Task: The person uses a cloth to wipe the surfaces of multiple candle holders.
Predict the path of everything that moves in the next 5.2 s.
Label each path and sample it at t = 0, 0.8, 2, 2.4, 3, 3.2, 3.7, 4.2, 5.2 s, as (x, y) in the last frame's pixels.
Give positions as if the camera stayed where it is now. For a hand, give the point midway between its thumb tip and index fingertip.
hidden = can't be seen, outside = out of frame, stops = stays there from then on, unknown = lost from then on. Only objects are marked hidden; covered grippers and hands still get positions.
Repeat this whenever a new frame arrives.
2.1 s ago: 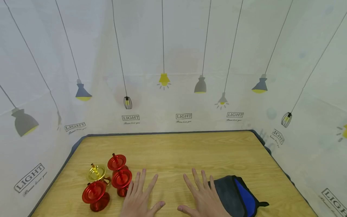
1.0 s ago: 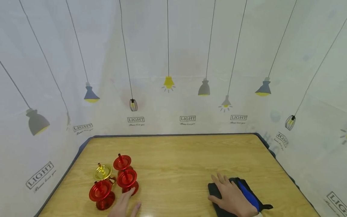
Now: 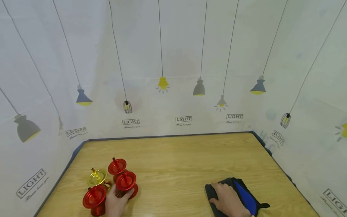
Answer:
red metallic candle holder: (126, 184) (151, 172) (167, 186) (169, 187) (168, 188) (169, 184) (169, 183) (169, 189) (171, 184)
dark gray and blue cloth: (235, 197) (203, 185) (181, 190) (182, 191) (182, 192) (182, 189) (183, 190) (183, 192) (186, 192)
left hand: (132, 180) (156, 169) (173, 181) (174, 183) (175, 184) (174, 180) stops
right hand: (209, 189) (200, 164) (179, 167) (179, 169) (181, 169) (183, 165) (185, 165) (183, 168) (186, 167)

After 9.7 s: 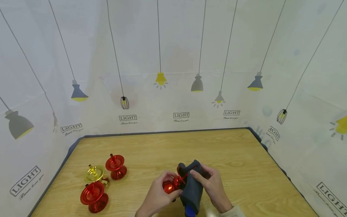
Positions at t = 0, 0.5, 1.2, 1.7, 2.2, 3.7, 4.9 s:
left hand: (181, 179) (181, 179) (179, 180) (181, 182) (175, 172) (180, 174) (179, 176)
right hand: (190, 164) (189, 164) (188, 165) (190, 165) (188, 165) (186, 168) (185, 171)

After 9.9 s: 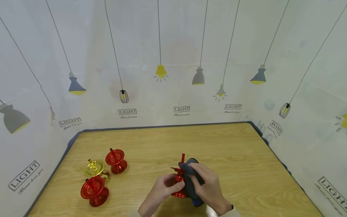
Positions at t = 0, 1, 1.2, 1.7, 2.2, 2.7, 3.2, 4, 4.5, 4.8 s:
red metallic candle holder: (179, 179) (179, 179) (179, 179) (180, 180) (179, 182) (178, 179) (173, 174) (177, 174) (176, 177) (178, 173)
dark gray and blue cloth: (193, 183) (194, 184) (194, 183) (194, 185) (195, 187) (192, 182) (195, 179) (191, 195) (192, 196) (191, 193)
left hand: (184, 174) (182, 174) (183, 175) (183, 176) (184, 177) (182, 174) (176, 168) (179, 171) (178, 171) (177, 168)
right hand: (187, 166) (188, 167) (186, 168) (187, 168) (188, 168) (187, 168) (195, 162) (186, 173) stops

